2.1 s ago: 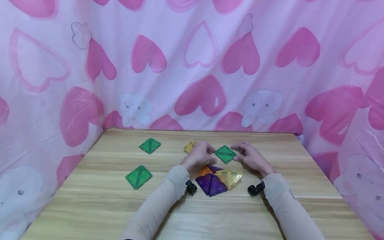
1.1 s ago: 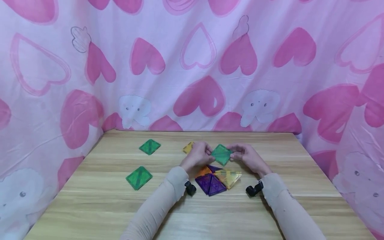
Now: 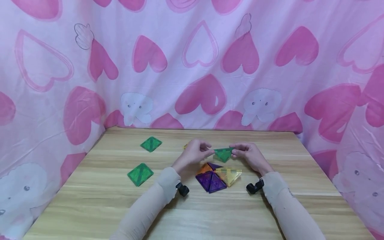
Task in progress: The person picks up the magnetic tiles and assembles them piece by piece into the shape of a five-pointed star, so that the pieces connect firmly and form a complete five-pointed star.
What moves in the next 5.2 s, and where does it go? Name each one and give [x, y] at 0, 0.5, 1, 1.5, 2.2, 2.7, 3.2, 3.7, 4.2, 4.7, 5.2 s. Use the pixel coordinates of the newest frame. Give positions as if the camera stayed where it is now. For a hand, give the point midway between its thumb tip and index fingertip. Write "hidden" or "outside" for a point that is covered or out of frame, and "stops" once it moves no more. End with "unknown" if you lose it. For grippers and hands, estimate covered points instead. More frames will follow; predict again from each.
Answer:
green magnetic tile pair: [224, 153] [224, 154] [227, 158] stops
yellow magnetic tile pair: [186, 146] [186, 146] [186, 146] [186, 146] [186, 146] [195, 147] [195, 148] [207, 146] [211, 146] [216, 148] [217, 147]
left hand: [214, 151] [209, 173] [212, 171] [214, 168] [213, 166] [194, 152] [193, 154] [200, 150] [204, 148] [210, 149] [210, 150]
right hand: [233, 150] [233, 150] [234, 152] [233, 152] [232, 151] [232, 151] [231, 152] [231, 146] [228, 148] [226, 149] [225, 145]

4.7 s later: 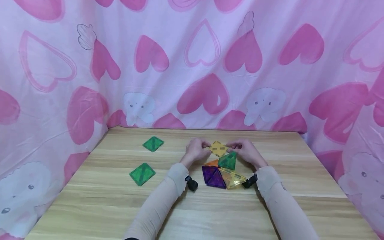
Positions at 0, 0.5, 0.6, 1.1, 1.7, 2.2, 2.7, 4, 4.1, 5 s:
purple, orange and yellow magnetic tile assembly: [218, 175] [218, 175] [218, 175] [218, 175] [218, 175] [218, 175] [219, 175] [221, 168] [221, 167] [224, 158]
green magnetic tile pair: [228, 161] [228, 161] [228, 161] [228, 161] [228, 161] [228, 161] [227, 160] [224, 151] [225, 150] [234, 147]
yellow magnetic tile pair: [218, 149] [219, 148] [219, 148] [218, 148] [215, 149] [216, 151] [211, 151] [208, 154] [208, 153] [217, 142]
left hand: [212, 149] [212, 150] [212, 149] [211, 147] [207, 147] [208, 148] [202, 148] [200, 148] [199, 146] [151, 140]
right hand: [228, 149] [228, 146] [228, 146] [227, 147] [242, 150] [243, 173] [241, 179] [245, 165] stops

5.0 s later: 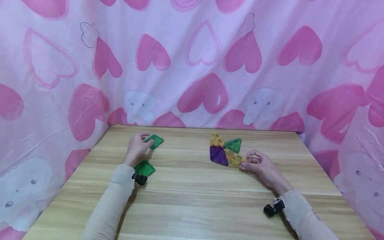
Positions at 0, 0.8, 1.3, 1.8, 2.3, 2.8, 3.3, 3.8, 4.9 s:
green magnetic tile pair: [155, 141] [166, 149] [178, 153] [183, 158] [185, 160] [185, 157] stops
left hand: [152, 138] [161, 147] [172, 152] [175, 155] [179, 162] [178, 159] [180, 151] [177, 151] [177, 151]
right hand: [246, 163] [252, 140] [212, 137] [193, 157] [193, 161] [192, 156] [194, 155] [196, 153] [241, 138]

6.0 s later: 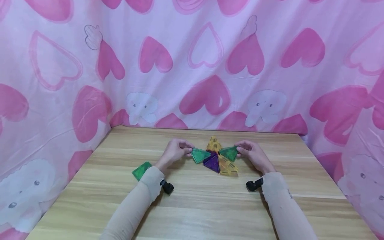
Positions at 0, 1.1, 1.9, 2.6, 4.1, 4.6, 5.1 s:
purple, orange and yellow magnetic tile assembly: [218, 163] [219, 161] [220, 152] stops
green magnetic tile pair: [229, 153] [230, 152] [234, 148] stops
yellow magnetic tile pair: [214, 145] [216, 143] [226, 136] stops
green magnetic tile pair: [200, 155] [205, 152] [211, 140] stops
green magnetic tile pair: [142, 171] [142, 171] [142, 171] [142, 179] [165, 167] [176, 164] [176, 164]
left hand: [193, 150] [193, 145] [176, 149] [142, 170] [165, 164] [176, 161] [175, 160]
right hand: [238, 148] [239, 147] [244, 145] stops

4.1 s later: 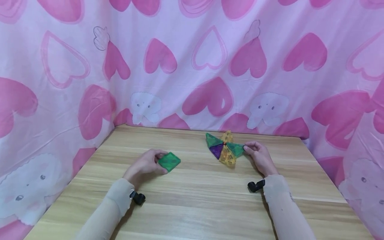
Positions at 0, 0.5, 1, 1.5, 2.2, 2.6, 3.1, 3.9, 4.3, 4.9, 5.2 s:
green magnetic tile pair: [169, 161] [180, 159] [180, 159] [180, 160] [181, 161] [184, 162] [184, 160] [185, 158] stops
left hand: [167, 163] [177, 160] [177, 160] [176, 160] [177, 161] [179, 162] [178, 162] [179, 157] [180, 154] stops
right hand: [246, 146] [247, 146] [246, 144] [234, 125] [193, 153] [193, 162] [192, 158] [194, 155] [194, 155] [194, 154] [196, 151]

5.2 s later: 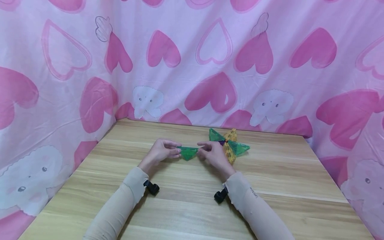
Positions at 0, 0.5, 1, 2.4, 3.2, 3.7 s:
purple, orange and yellow magnetic tile assembly: [226, 149] [226, 149] [223, 151] [206, 157] stops
green magnetic tile pair: [239, 149] [239, 149] [236, 149] [218, 154] stops
yellow magnetic tile pair: [231, 135] [231, 135] [231, 135] [215, 140] stops
green magnetic tile pair: [215, 135] [215, 135] [216, 136] [199, 139] stops
right hand: [198, 147] [239, 125] [242, 145] [224, 153] stops

